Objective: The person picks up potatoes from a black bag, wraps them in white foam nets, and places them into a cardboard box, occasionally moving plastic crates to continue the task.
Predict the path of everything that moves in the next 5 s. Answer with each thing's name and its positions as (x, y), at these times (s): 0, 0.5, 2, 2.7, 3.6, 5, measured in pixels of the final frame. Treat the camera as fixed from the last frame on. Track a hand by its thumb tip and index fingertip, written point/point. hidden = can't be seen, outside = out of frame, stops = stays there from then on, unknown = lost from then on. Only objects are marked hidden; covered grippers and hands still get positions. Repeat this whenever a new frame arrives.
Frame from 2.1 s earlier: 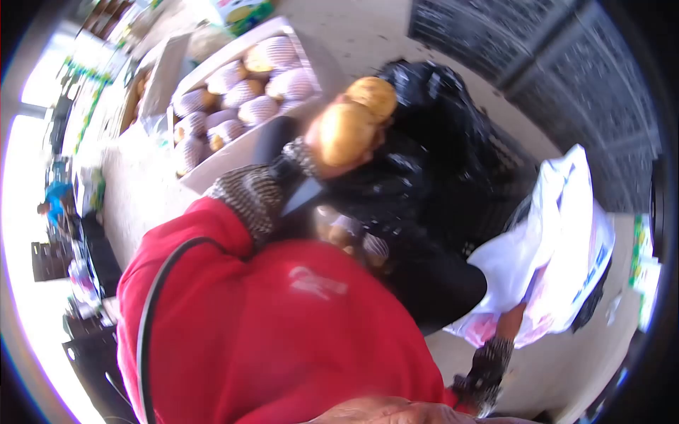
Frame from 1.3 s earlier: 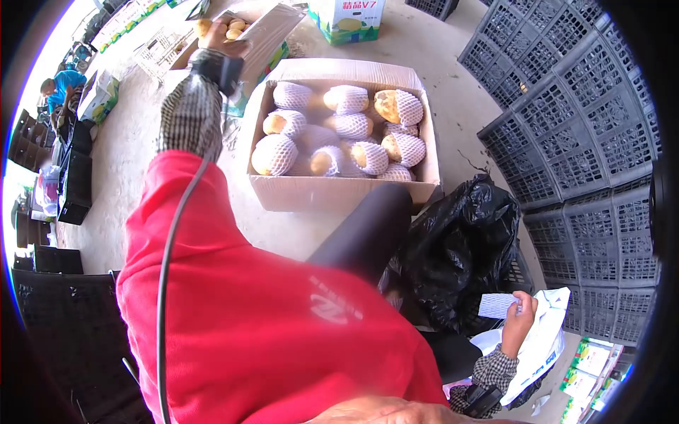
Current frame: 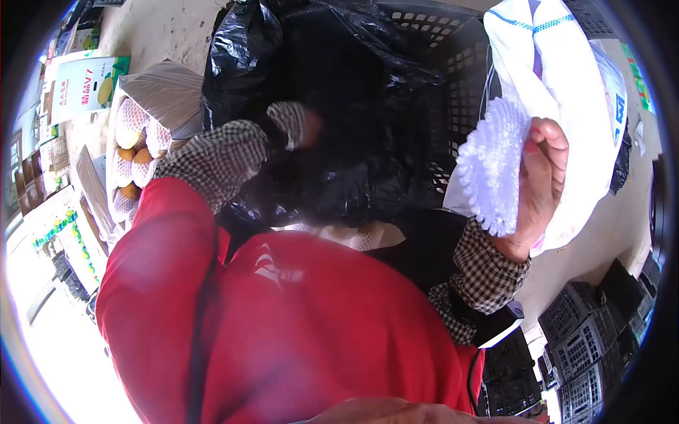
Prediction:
white foam net: (494, 166) (485, 159) (132, 234) (137, 153) hidden hidden
yellow potato: hidden hidden (132, 236) (136, 156) hidden hidden
black plastic liner bag: (318, 106) (318, 106) (318, 106) (318, 106) (394, 82) (408, 217)
black plastic crate: (366, 117) (366, 117) (366, 117) (366, 117) (366, 117) (381, 255)
left hand: (338, 137)/(339, 130) (326, 108)/(323, 97) (174, 229)/(145, 184) (139, 162)/(132, 145) (273, 141)/(279, 117) outside
right hand: (530, 146)/(542, 122) (520, 139)/(531, 111) (135, 280)/(122, 284) (319, 211)/(305, 171) (588, 145)/(585, 120) (354, 293)/(332, 276)

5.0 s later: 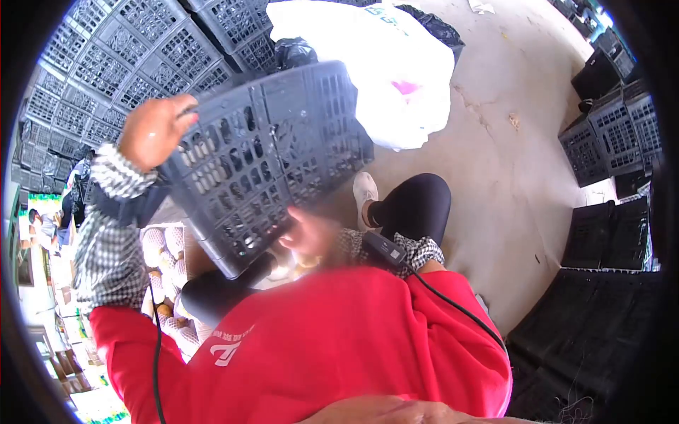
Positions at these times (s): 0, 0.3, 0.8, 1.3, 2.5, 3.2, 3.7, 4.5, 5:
black plastic liner bag: (260, 138) (187, 113) (93, 174) (247, 156) (456, 221) stops
black plastic crate: (265, 159) (191, 147) (94, 218) (268, 207) (505, 237) stops
white woven sack of foam nets: (382, 69) (382, 69) (382, 69) (382, 69) (363, 97) (403, 76) (518, 135) (495, 135) (491, 126)
black plastic crate: (446, 51) (446, 51) (446, 51) (446, 51) (446, 51) (446, 51) (373, 54) (355, 59) (297, 127)
black plastic liner bag: (435, 28) (435, 28) (435, 28) (435, 28) (435, 28) (407, 33) (385, 39) (375, 47) (307, 122)
left hand: (192, 118)/(190, 110) (52, 102)/(65, 63) unknown
right hand: (288, 207)/(276, 212) (225, 218)/(216, 230) (161, 272)/(149, 288) (317, 186)/(292, 192) (543, 265)/(543, 261) (453, 77)/(469, 66) (566, 136)/(576, 130) (513, 113)/(520, 110) (520, 81)/(525, 77)

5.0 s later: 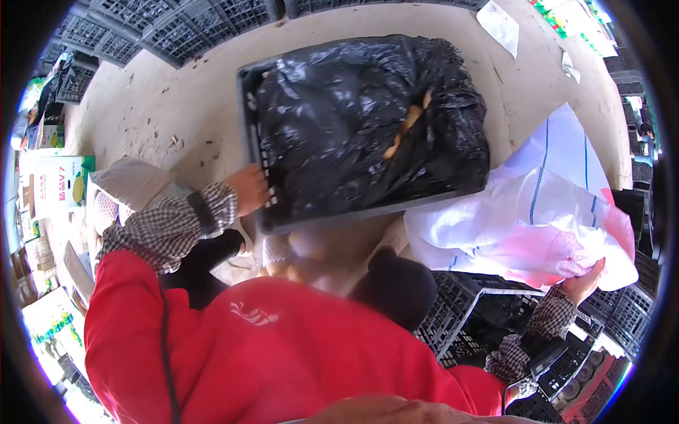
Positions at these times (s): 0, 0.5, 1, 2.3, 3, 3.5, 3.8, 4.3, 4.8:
white woven sack of foam nets: (530, 217) (524, 206) (534, 231) (461, 333) (486, 287) (494, 309) (495, 300) (468, 246) (469, 254)
black plastic crate: (355, 138) (308, 166) (313, 161) stops
black plastic liner bag: (366, 125) (298, 164) (339, 181) (339, 181) (339, 181) (339, 181) (339, 181) (327, 162) (300, 144)
left hand: (260, 200)/(258, 195) (276, 252)/(294, 209) (463, 181)/(471, 175) (508, 227)/(536, 164) (487, 174)/(490, 172) (439, 248)/(452, 240) (414, 210)/(429, 212) (312, 177)/(319, 153) (168, 151)/(171, 150)
right hand: (596, 261)/(600, 254) (611, 223)/(629, 213) (627, 213)/(620, 197) (533, 217)/(547, 198) (532, 300)/(574, 294) (575, 248)/(583, 233) (574, 282)/(578, 272) (508, 286)/(517, 271) (503, 303)/(506, 289)

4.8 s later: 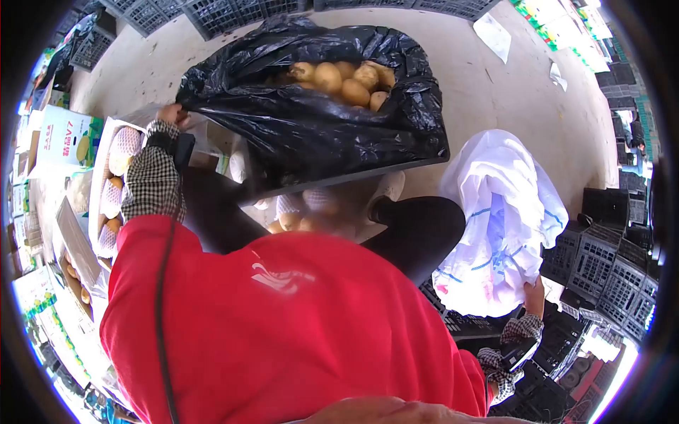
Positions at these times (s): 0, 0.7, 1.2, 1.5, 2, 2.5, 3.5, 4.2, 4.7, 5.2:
white woven sack of foam nets: (496, 223) (497, 215) (500, 214) (524, 208) (538, 177) (480, 118) (425, 92) (423, 88) (434, 91) (436, 89)
black plastic liner bag: (318, 104) (316, 137) (331, 124) (332, 115) (318, 136) (290, 136) (288, 115) stops
large oblong potato: hidden (323, 120) (323, 120) (323, 120) (323, 120) (323, 120) hidden (303, 121) (320, 146) (322, 156)
left hand: (179, 101)/(181, 102) (280, 244)/(285, 237) (362, 171)/(367, 153) (412, 187)/(424, 180) (319, 215)/(330, 202) (212, 187)/(212, 173) (322, 116)/(316, 100) (302, 110)/(296, 100) (280, 122)/(313, 122) (292, 131)/(320, 132)
right hand: (526, 284)/(529, 270) (539, 267)/(540, 251) (547, 264)/(544, 254) (578, 274)/(577, 269) (607, 249)/(608, 233) (607, 143)/(601, 126) (540, 105)/(536, 68) (398, 133)/(397, 121) (397, 162)/(389, 154) (411, 161)/(405, 155)

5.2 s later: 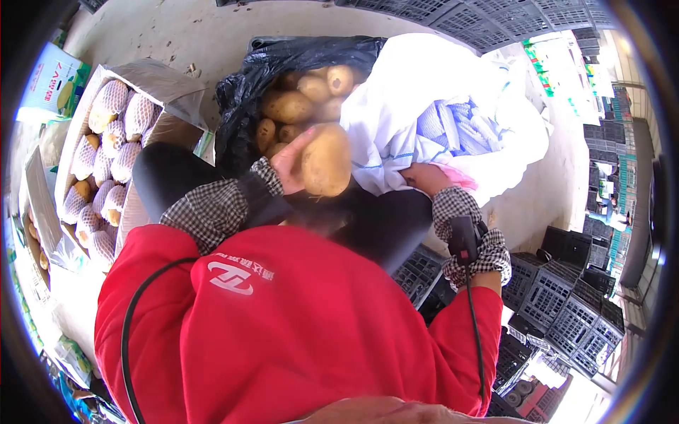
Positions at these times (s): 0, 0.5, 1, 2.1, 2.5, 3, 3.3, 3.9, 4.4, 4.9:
large oblong potato: (326, 160) (314, 156) (306, 153) (116, 120) hidden hidden hidden hidden hidden hidden
white foam net: hidden (447, 119) (364, 163) (102, 122) hidden hidden hidden hidden hidden hidden
large plump potato: (287, 106) (287, 106) (287, 106) (287, 106) (287, 106) (289, 106) (292, 111) (294, 116) (326, 170) (269, 172)
white foam net: hidden hidden hidden hidden hidden hidden hidden (422, 146) (379, 151) (335, 156)
left hand: (314, 129)/(339, 136) (314, 136)/(328, 130) (281, 183)/(306, 126) (91, 132)/(80, 116) (174, 123)/(182, 102) (286, 121)/(287, 87) (278, 131)/(295, 89) (300, 117)/(313, 99) (293, 163)/(356, 150) (220, 172)/(297, 151)
right hand: (408, 182)/(402, 175) (454, 130)/(461, 116) (385, 143)/(381, 132) (150, 149)/(144, 141) (438, 132)/(435, 122) (434, 128)/(444, 113) (432, 126)/(437, 111) (434, 145)/(433, 136) (394, 139)/(393, 130) (341, 145)/(347, 136)

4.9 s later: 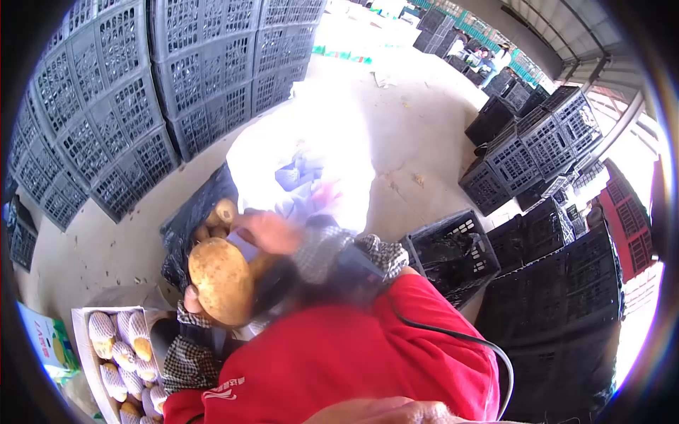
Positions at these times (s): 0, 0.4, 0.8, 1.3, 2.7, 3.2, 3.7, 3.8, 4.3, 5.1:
large plump potato: (221, 281) (210, 275) (220, 269) (227, 271) (237, 237) (106, 354) (124, 330) (125, 328) hidden hidden
white foam net: (243, 244) (229, 236) (229, 224) (208, 243) (233, 235) (94, 344) (114, 331) (125, 333) hidden hidden
slender yellow potato: (259, 265) (259, 265) (259, 265) (259, 265) (259, 265) (259, 265) (259, 265) (259, 265) (248, 259) (228, 248)
left hand: (192, 289)/(223, 258) (177, 275)/(208, 253) (190, 262)/(220, 245) (201, 254)/(225, 242) (196, 255)/(212, 234) (99, 375)/(92, 340) (134, 340)/(126, 326) (127, 321)/(115, 307) (273, 262)/(269, 250) (217, 248)/(230, 243)
right hand: (240, 236)/(239, 229) (225, 253)/(210, 250) (231, 226)/(222, 225) (214, 257)/(207, 251) (247, 253)/(246, 207) (221, 267)/(213, 250) (255, 222)/(249, 210) (281, 208)/(275, 196) (308, 189)/(302, 181) (291, 180)/(289, 177)

